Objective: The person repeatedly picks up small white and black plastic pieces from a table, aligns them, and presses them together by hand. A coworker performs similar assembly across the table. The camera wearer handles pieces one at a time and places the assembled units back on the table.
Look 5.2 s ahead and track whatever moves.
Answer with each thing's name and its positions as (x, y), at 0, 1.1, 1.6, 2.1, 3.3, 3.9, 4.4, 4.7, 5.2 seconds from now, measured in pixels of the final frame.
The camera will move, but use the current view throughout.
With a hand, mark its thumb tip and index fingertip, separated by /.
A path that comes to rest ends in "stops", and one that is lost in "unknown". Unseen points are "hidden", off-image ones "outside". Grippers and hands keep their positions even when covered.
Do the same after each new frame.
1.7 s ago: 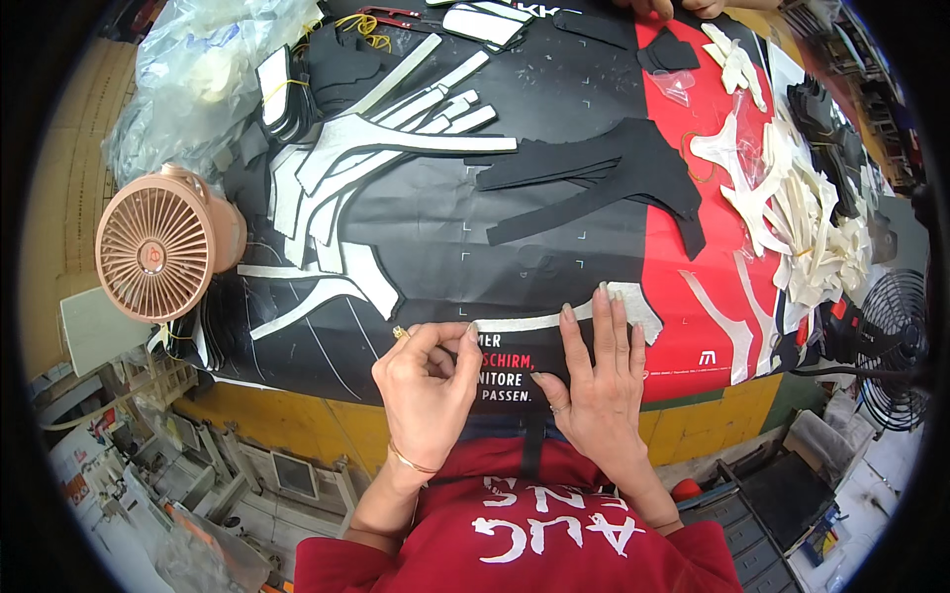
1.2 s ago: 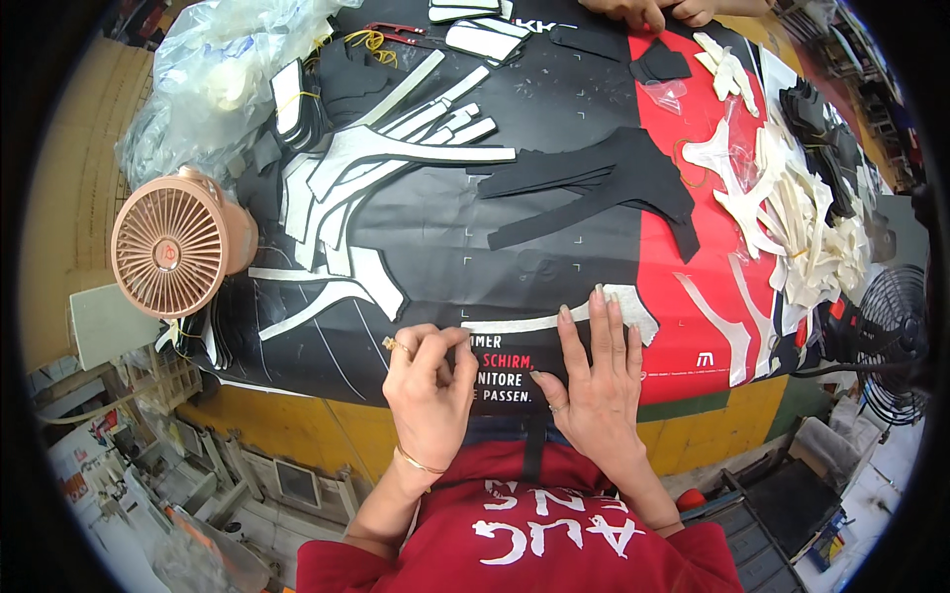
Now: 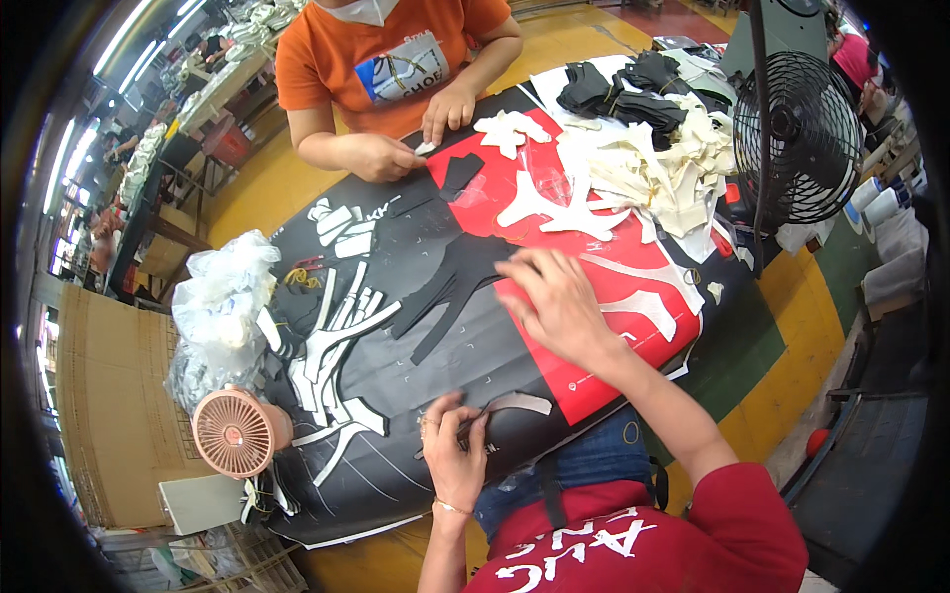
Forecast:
white curved lining piece: (505, 402) (352, 418) stops
white curved lining piece: (638, 304) (641, 303) (554, 420) (514, 361) (518, 351) (521, 351) (501, 349) (497, 361) (498, 358)
black curved backing piece: (472, 262) (530, 357) (511, 352) stops
left hand: (477, 419)/(468, 414) (565, 421)/(533, 364) (557, 446)/(499, 398) (499, 375)/(489, 359) (503, 372)/(504, 355) (505, 371)/(505, 358) (502, 372)/(501, 356) (473, 390)/(468, 382) (472, 387)/(466, 382)
right hand: (503, 305)/(506, 267) (651, 314)/(675, 291) (585, 416)/(584, 399) (537, 369)/(544, 344) (544, 361)/(557, 335) (561, 368)/(564, 346) (505, 416)/(506, 359) unknown

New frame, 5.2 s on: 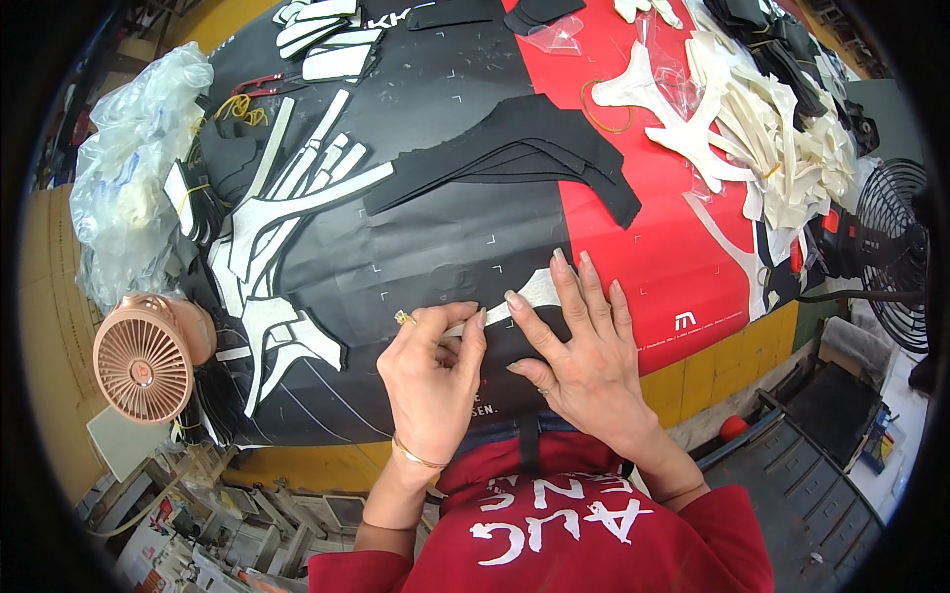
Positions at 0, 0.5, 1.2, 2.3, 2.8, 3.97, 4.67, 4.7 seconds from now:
white curved lining piece: (530, 294) (529, 294) (529, 295) (524, 289) (502, 348) (286, 317) stops
black curved backing piece: (525, 285) (525, 285) (525, 285) (525, 285) (504, 342) hidden hidden hidden
white curved lining piece: (747, 262) (747, 262) (747, 262) (747, 262) (747, 262) (747, 262) (695, 327) (675, 357)
black curved backing piece: (546, 153) (546, 153) (546, 153) (546, 153) (546, 153) (565, 297) (580, 303) (580, 303)
left hand: (477, 319)/(470, 308) (452, 333)/(442, 323) (423, 337)/(417, 346) (386, 358)/(375, 333) (444, 359)/(439, 350) (553, 378)/(546, 315) (534, 391)/(524, 347) (527, 402)/(511, 363)
right hand: (510, 367)/(508, 298) (497, 370)/(493, 303) (500, 368)/(498, 300) (496, 361)/(490, 295) (556, 235)/(576, 188) (668, 280)/(690, 258) (715, 350)/(725, 292) (685, 368)/(690, 308)

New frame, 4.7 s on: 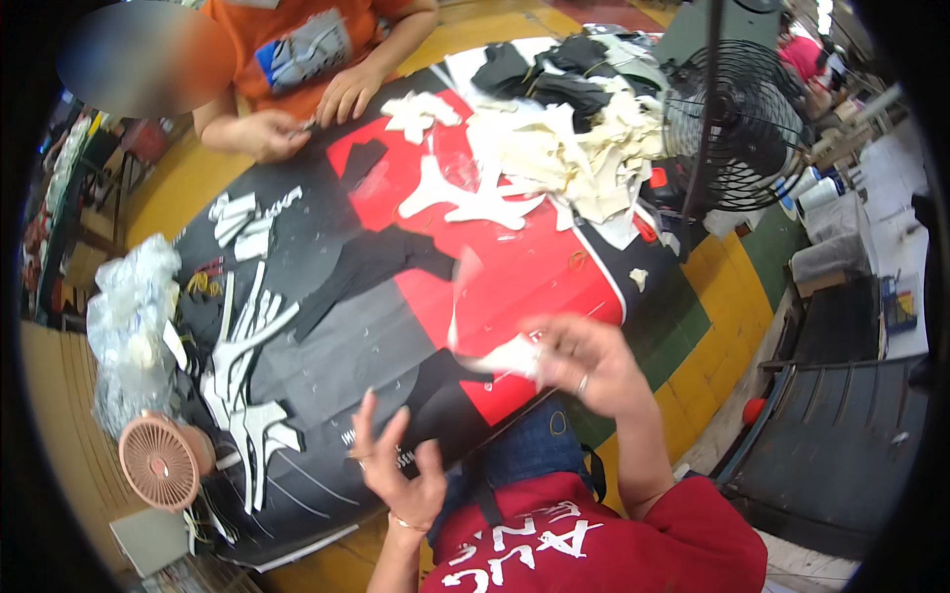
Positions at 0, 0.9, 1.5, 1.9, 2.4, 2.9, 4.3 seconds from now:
white curved lining piece: (509, 356) (443, 369) (441, 366) (443, 365) (445, 364) (448, 365) (430, 373)
left hand: (432, 438)/(398, 406) (428, 395)/(424, 378) (425, 388)/(423, 374) (427, 391)/(428, 370) (429, 392)/(429, 372) (428, 392)/(428, 370) (405, 406)/(395, 401)
right hand: (534, 363)/(517, 319) (480, 369)/(476, 359) (479, 367)/(476, 360) (480, 369)/(476, 360) (485, 365)/(491, 346) (487, 369)/(494, 354) (444, 433)/(432, 375)

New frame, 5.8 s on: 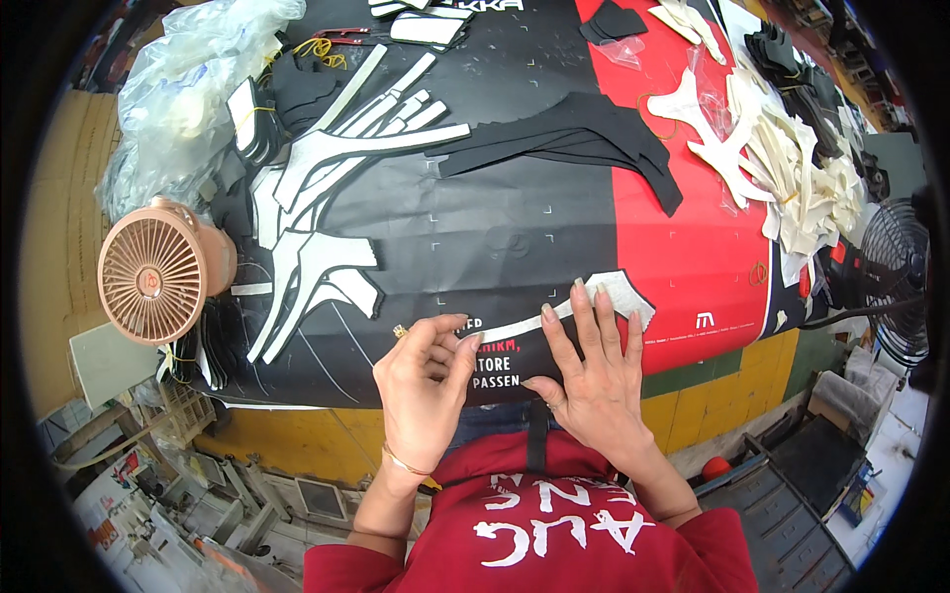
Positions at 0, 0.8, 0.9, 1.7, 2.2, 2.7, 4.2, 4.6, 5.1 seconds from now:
white curved lining piece: (582, 301) (603, 292) (604, 292) (313, 247) (329, 258) stops
black curved backing piece: (582, 288) (585, 274) (573, 269) (310, 241) hidden hidden hidden hidden hidden
black curved backing piece: (594, 136) (594, 136) (594, 136) (547, 123) (547, 123) (601, 303) (664, 307) stops
white curved lining piece: hidden hidden hidden hidden hidden hidden (581, 267) (563, 280) (642, 333)
white curved lining piece: hidden hidden hidden hidden hidden hidden (583, 268) (566, 282) (612, 321)
white curved lining piece: hidden hidden hidden hidden hidden hidden (583, 268) (566, 282) (609, 317)
left hand: (473, 337)/(461, 323) (411, 364)/(415, 323) (424, 353)/(421, 310) (293, 283)/(256, 254) (497, 332)/(487, 292) (493, 382)/(471, 371) (591, 301)/(598, 232) (504, 296)/(593, 240) (606, 397)/(603, 312)
right hand: (525, 381)/(545, 311) (518, 375)/(537, 303) (501, 378)/(522, 300) (565, 125)/(584, 108) (561, 125)/(580, 108) (625, 318)/(619, 296) (611, 372)/(605, 356) (602, 393)/(628, 368) (627, 378)/(628, 366)

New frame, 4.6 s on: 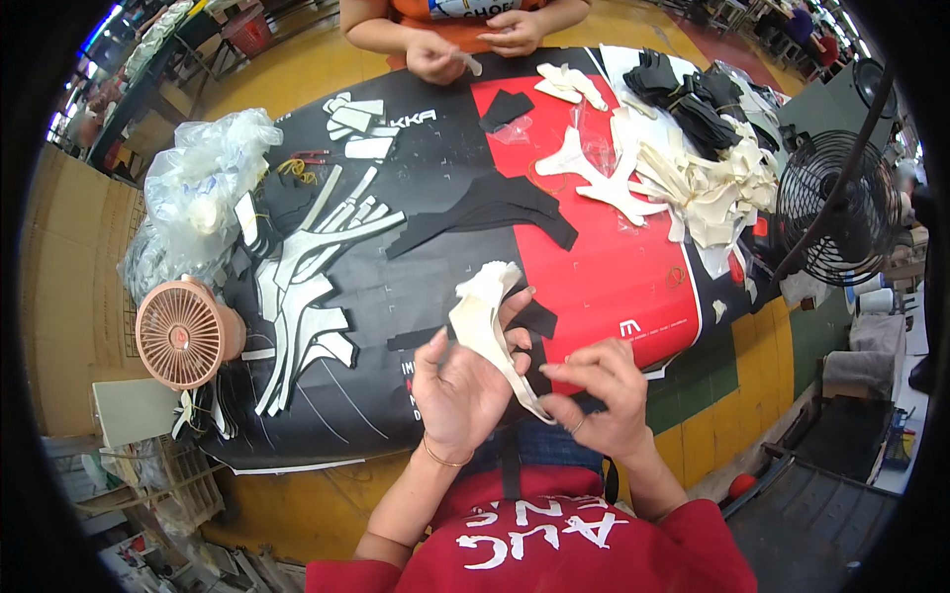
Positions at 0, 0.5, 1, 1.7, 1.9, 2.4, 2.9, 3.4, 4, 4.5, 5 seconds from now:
white curved lining piece: (482, 314) (554, 342) (591, 334) (702, 266) (708, 264) (708, 264) (708, 264) (708, 264) (708, 264) (696, 264) (696, 261)
white curved lining piece: (482, 314) (524, 336) (495, 318) (622, 241) (647, 278) (646, 315) (733, 324) (714, 304) (682, 279) (684, 292) (667, 305)
white curved lining piece: (482, 314) (521, 333) (493, 315) (620, 241) (645, 278) (632, 317) (484, 265) (626, 222) (677, 277) (683, 290) (668, 303)
left hand: (434, 328)/(502, 282) (535, 399)/(510, 328) (483, 337)/(469, 302) (581, 260)/(567, 218) (608, 310)/(582, 243) (609, 333)/(592, 280) (456, 268)/(439, 240) (576, 233)/(585, 206) (657, 266)/(658, 261) (653, 303)/(663, 283) (672, 281)/(676, 258)
right hand: (537, 400)/(551, 373) (550, 380)/(555, 374) (604, 352)/(592, 350) (710, 278)/(702, 282) (699, 286)/(724, 263) (645, 323)/(649, 314) (746, 323)/(757, 315) (726, 303)/(728, 287) (665, 294)/(672, 284) (704, 274)/(709, 246) (693, 268)/(704, 253)

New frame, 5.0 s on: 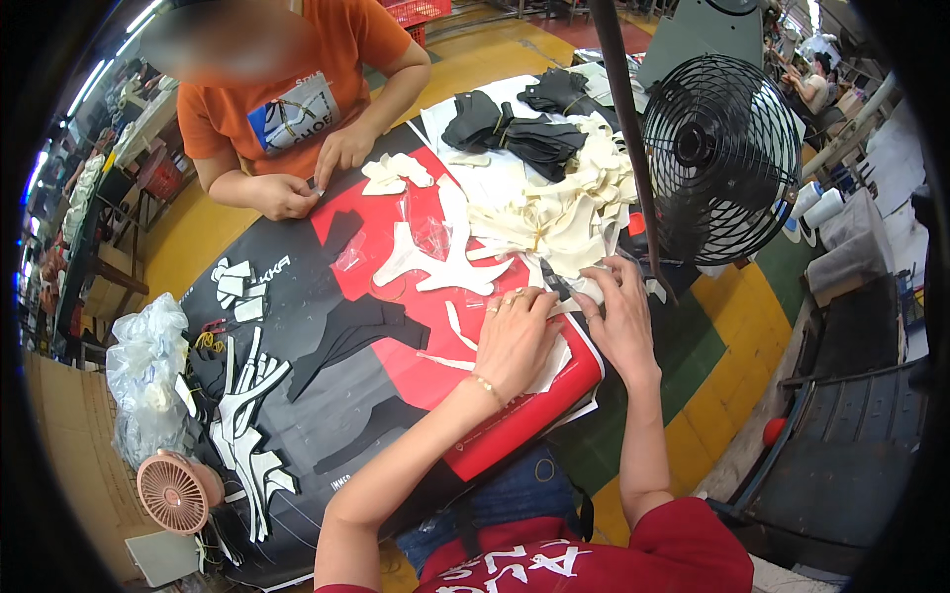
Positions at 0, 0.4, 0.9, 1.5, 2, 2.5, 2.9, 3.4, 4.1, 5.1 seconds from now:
white curved lining piece: (582, 289) (585, 277) (548, 286) stops
white curved lining piece: hidden hidden (561, 183) (510, 338) (466, 436) (449, 446) (464, 437) (477, 439) (470, 435) (456, 431)
left hand: (558, 323)/(554, 299) (531, 296)/(531, 288) (528, 258)/(523, 246) (445, 289)/(483, 277) (335, 411)/(253, 407) (425, 458)/(426, 440) (430, 438)/(418, 427) (476, 460)/(470, 446) (453, 445)/(462, 435) (410, 442)/(427, 439)
right hand: (581, 298)/(589, 276) (594, 285)/(613, 256) (565, 182)/(561, 158) (534, 368)/(522, 294) (485, 417)/(471, 420) (493, 440)/(482, 388) (487, 437)/(477, 434) (483, 445)/(476, 444) (478, 432)/(466, 432) (483, 451)/(474, 445)

